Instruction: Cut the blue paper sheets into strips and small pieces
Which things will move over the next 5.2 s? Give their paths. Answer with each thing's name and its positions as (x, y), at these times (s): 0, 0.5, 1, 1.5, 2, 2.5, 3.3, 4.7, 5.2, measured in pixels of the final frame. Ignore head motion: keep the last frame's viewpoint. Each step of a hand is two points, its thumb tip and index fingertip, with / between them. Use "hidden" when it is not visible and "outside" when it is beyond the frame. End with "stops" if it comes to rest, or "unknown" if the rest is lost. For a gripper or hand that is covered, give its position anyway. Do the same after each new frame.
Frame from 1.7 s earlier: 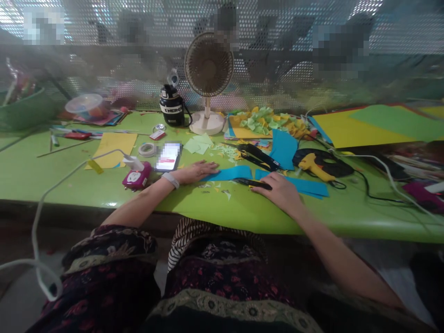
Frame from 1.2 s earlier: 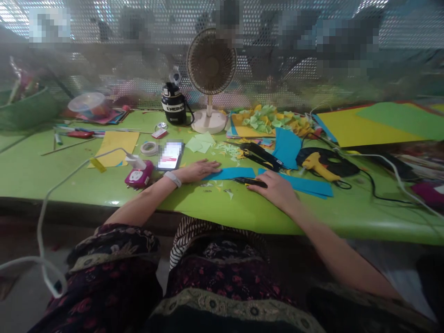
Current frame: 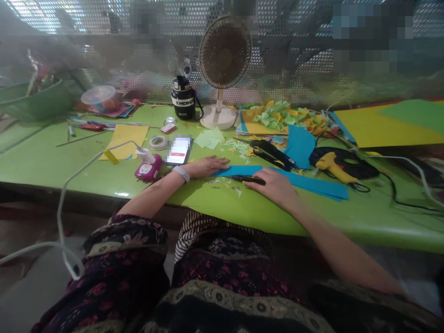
black utility knife: (248, 179) (249, 181) (244, 181) (237, 179) (245, 154) (234, 151) stops
blue paper strip: (239, 171) (236, 171) (235, 172) (233, 171) (238, 172) (239, 189) (303, 183) stops
left hand: (219, 170)/(230, 169) (218, 169)/(223, 165) (214, 169)/(218, 168) (214, 169)/(218, 167) (216, 174)/(217, 164) (215, 176)/(216, 171) (221, 172)/(225, 164) (256, 185)/(260, 180) (254, 184)/(257, 180)
right hand: (246, 183)/(253, 183) (246, 184)/(252, 183) (240, 186)/(246, 183) (233, 183)/(241, 182) (242, 158)/(251, 159) (228, 180)/(229, 166) (298, 179)/(308, 183) (307, 171)/(306, 175) (302, 173)/(311, 179)

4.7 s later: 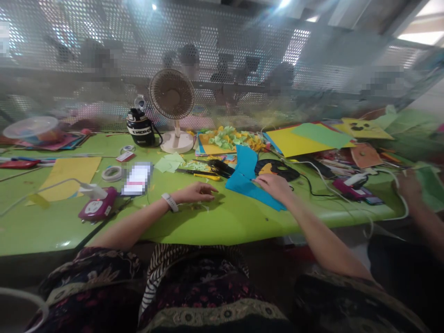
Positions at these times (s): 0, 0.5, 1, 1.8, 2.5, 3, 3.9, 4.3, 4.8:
blue paper strip: (253, 191) (252, 191) (254, 182) (199, 180) (200, 174) stops
left hand: (215, 200)/(218, 194) (213, 200)/(216, 195) (214, 197)/(216, 193) (194, 166)/(192, 168) (193, 167)/(196, 170) (199, 174)/(199, 173) stops
right hand: (253, 181)/(254, 184) (250, 182)/(257, 187) (259, 170)/(266, 181) (208, 181)/(197, 181) (201, 179)/(213, 188) stops

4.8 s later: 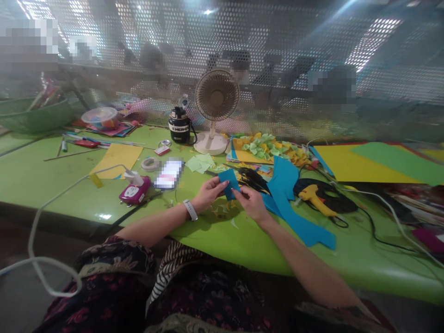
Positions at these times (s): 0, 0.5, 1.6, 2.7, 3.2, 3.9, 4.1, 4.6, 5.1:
black utility knife: (224, 177) (224, 177) (224, 177) hidden hidden hidden hidden (239, 182) (237, 184)
blue paper strip: (229, 183) (229, 184) (226, 183) (227, 180) (229, 176) (231, 176) (231, 175) (224, 179) (221, 173)
left hand: (230, 183)/(231, 182) (229, 182)/(231, 181) (227, 177)/(223, 168) (228, 196)/(228, 184) (228, 193)/(225, 180) (228, 192)/(226, 177) (226, 191)/(226, 176) (224, 181)/(222, 173) (220, 175)/(219, 171)
right hand: (231, 189)/(243, 201) (234, 187)/(239, 188) (226, 194)/(233, 203) (230, 192)/(235, 200) (231, 191)/(235, 196) (228, 193)/(235, 198) (230, 193)/(233, 197) (233, 188)/(231, 181) (236, 187)/(234, 182)

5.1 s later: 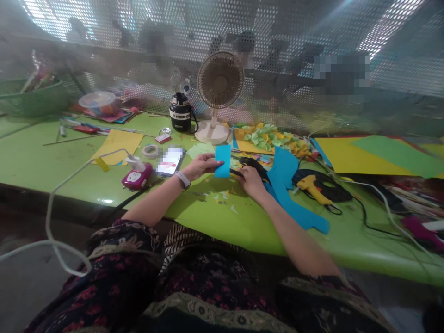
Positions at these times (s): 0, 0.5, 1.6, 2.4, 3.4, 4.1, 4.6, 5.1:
black utility knife: (238, 173) (258, 156) (251, 169) (251, 171) (249, 172) (246, 174) stops
blue paper strip: (223, 161) (213, 150) (215, 152) (216, 154) (218, 156) (218, 158) stops
left hand: (222, 163)/(221, 159) (213, 152)/(212, 150) (216, 155)/(215, 152) (219, 156)/(215, 156) (220, 157)/(213, 159) (220, 156)/(216, 157) stops
right hand: (237, 176)/(235, 171) (265, 167)/(265, 154) (259, 174)/(254, 163) (259, 176)/(252, 166) (256, 177)/(249, 166) (252, 178)/(245, 168) (252, 180)/(245, 171) (252, 181)/(245, 172)

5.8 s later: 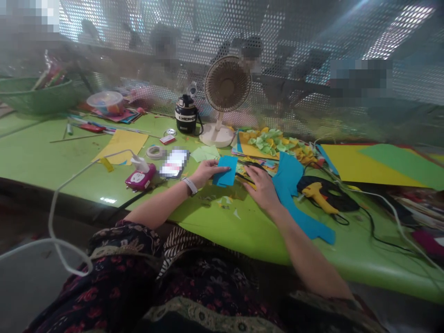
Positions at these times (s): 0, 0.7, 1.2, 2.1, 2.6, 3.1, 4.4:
blue paper strip: (227, 169) (237, 178) (238, 176) (239, 175) (239, 176) (239, 178) (234, 177)
small blue paper piece: (219, 179) (227, 189) stops
left hand: (231, 168)/(226, 167) (232, 160)/(228, 175) (234, 166)/(235, 174) (239, 179)/(240, 178) (239, 178)/(241, 178) (240, 178)/(242, 179) (238, 187)/(235, 188)
right hand: (243, 182)/(240, 167) (247, 183)/(237, 179) (242, 179)/(244, 181) (241, 178)/(244, 180) (241, 178)/(245, 181) (245, 175)/(249, 177) (238, 182)/(244, 191)

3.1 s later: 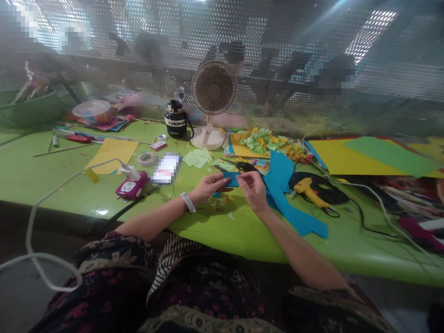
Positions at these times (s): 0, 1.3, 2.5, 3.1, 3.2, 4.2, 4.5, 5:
black utility knife: hidden hidden hidden (237, 178) (236, 177) (243, 166) stops
blue paper strip: (231, 179) (226, 179) (227, 180) (221, 173) (221, 172) (208, 157) stops
left hand: (231, 180)/(234, 180) (231, 189)/(228, 189) (227, 185)/(221, 185) (223, 174)/(216, 176) (223, 173)/(218, 173) (208, 155)/(205, 159) stops
right hand: (236, 177)/(241, 177) (230, 184)/(237, 192) (230, 189)/(233, 191) (237, 183)/(237, 177) (238, 183)/(236, 178) (255, 175)/(251, 163) stops

